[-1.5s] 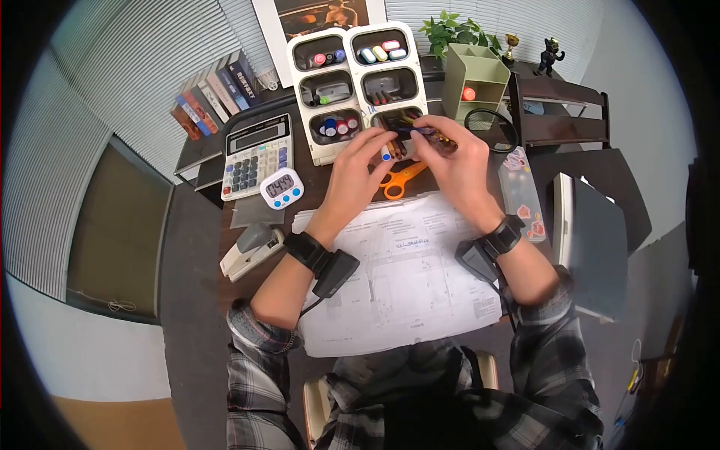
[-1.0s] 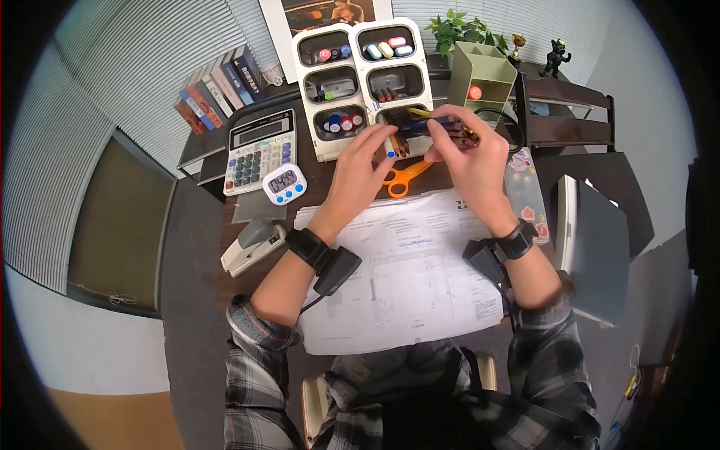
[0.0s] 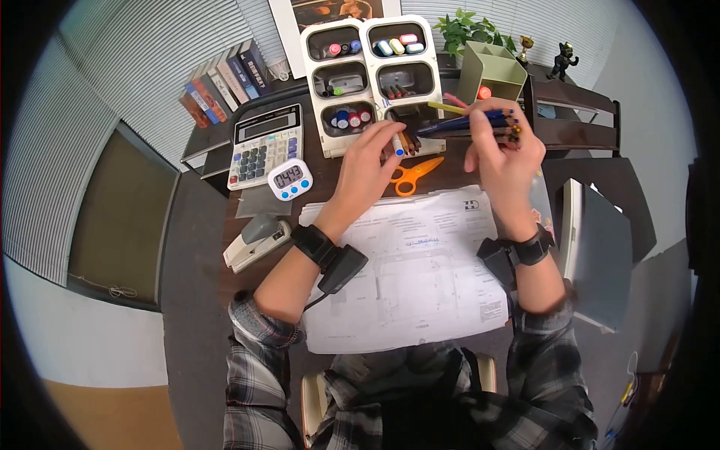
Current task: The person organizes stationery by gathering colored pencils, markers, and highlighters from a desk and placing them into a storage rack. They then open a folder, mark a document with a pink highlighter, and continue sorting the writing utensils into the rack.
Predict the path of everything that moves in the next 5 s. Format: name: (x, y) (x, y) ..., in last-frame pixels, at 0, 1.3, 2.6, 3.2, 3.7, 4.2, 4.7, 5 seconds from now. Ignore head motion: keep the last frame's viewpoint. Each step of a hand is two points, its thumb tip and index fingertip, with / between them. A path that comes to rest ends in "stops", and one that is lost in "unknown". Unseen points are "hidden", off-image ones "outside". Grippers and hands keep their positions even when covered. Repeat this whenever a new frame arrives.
bunch of colored pencils: (470, 124) (458, 153) (362, 136) (359, 134) (402, 156) (403, 164) stops
white marker with blue cap: (396, 141) (390, 129) (426, 127) (442, 134) stops
small bunch of brown and orange pencils: (408, 139) (452, 128) stops
left hand: (396, 155)/(402, 128) (436, 178)/(431, 148) (385, 133)/(387, 149) (376, 122)/(384, 141) (414, 157)/(423, 167) (416, 161)/(427, 159) (414, 163)/(421, 163) (413, 157)/(423, 159)
right hand: (470, 114)/(470, 114) (476, 135)/(456, 124) (427, 140)/(434, 128) (395, 180)/(402, 176) (414, 145)/(405, 162) (417, 145)/(411, 159) (416, 145)/(405, 156) (422, 144)/(413, 155)

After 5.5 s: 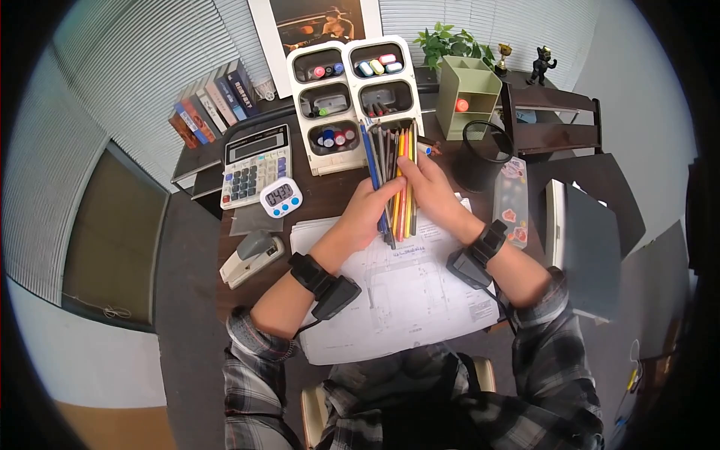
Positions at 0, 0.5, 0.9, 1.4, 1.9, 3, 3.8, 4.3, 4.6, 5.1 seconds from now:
bunch of colored pencils: (394, 181) (397, 183) (400, 183) (400, 183) (403, 184) (405, 186) (410, 186) (406, 188) stops
right hand: (402, 158)/(394, 162) (400, 159)/(392, 164) (398, 159)/(390, 164) (400, 159)/(390, 163) (395, 165)/(388, 162) (394, 168)/(387, 171) (401, 157)/(390, 167) (398, 160)/(386, 172) stops

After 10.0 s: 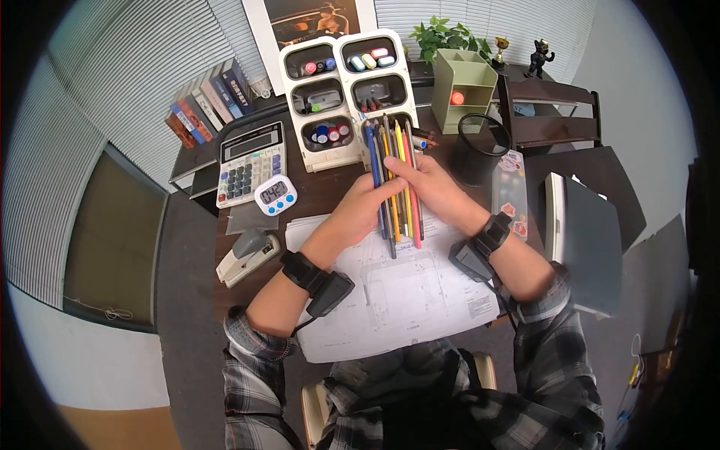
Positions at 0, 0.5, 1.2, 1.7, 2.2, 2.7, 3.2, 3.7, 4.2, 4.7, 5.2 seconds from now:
bunch of colored pencils: (395, 182) (397, 180) (396, 179) (394, 181) (394, 182) (393, 187) (377, 171) (357, 152) (363, 154) (368, 154) (370, 156)
left hand: (401, 178)/(408, 176) (400, 177)/(408, 174) (400, 177)/(409, 175) (404, 184)/(411, 174) (406, 187)/(411, 176) (408, 189)/(412, 183) (391, 169)/(395, 161) (373, 146)/(375, 137) (378, 153)/(385, 142) (387, 158)/(393, 147) (391, 166)/(397, 149)
right hand: (389, 161)/(378, 171) (391, 159)/(382, 172) (391, 158)/(382, 164) (391, 159)/(379, 167) (388, 158)/(376, 174) (392, 154)/(381, 175) (391, 153)/(377, 161) (373, 208)/(372, 207) (374, 215)/(373, 221) (370, 212)/(371, 213) (371, 209)/(370, 208)

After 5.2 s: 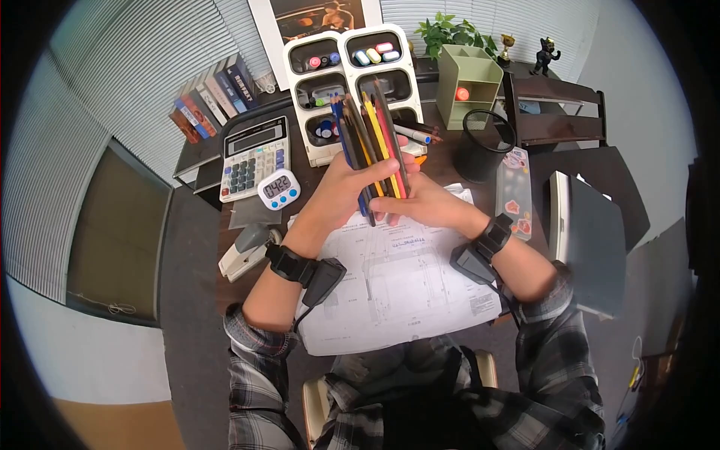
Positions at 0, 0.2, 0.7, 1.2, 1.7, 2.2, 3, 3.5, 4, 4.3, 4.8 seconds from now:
left hand: (394, 160)/(400, 144) (395, 159)/(402, 146) (395, 162)/(400, 150) (395, 165)/(401, 146) (396, 170)/(400, 151) (398, 170)/(401, 152) (399, 162)/(402, 143) (375, 149)/(392, 126) (373, 139)/(384, 127) (371, 142)/(385, 136) (391, 155)/(398, 138)
right hand: (374, 204)/(373, 203) (374, 203)/(372, 200) (371, 212)/(367, 193) (368, 212)/(367, 174) (370, 210)/(372, 202) (372, 209)/(374, 206) (373, 205)/(376, 200) (373, 202)/(378, 199) (375, 194)/(383, 195) (376, 192)/(381, 197) (376, 198)/(385, 205)

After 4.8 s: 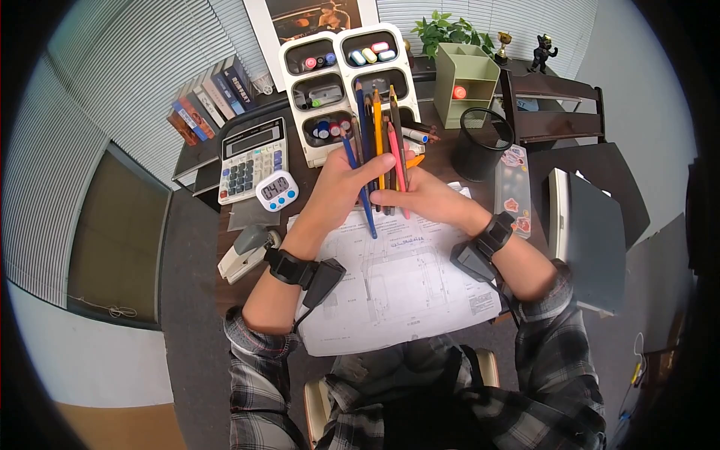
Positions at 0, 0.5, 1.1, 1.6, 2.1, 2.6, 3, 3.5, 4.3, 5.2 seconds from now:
left hand: (388, 155)/(395, 137) (390, 156)/(396, 142) (391, 154)/(398, 144) (395, 162)/(398, 145) (401, 169)/(402, 144) (395, 162)/(396, 152) (395, 161)/(397, 151) (396, 162)/(399, 142) (391, 154)/(401, 135) (398, 162)/(411, 145)
right hand: (374, 198)/(383, 204) (374, 192)/(385, 209) (374, 191)/(384, 209) (374, 192)/(381, 208) (374, 194)/(381, 205) (374, 197)/(383, 206) (376, 202)/(385, 208) (371, 211)/(377, 192) (372, 209)/(374, 197) (366, 218)/(369, 208)

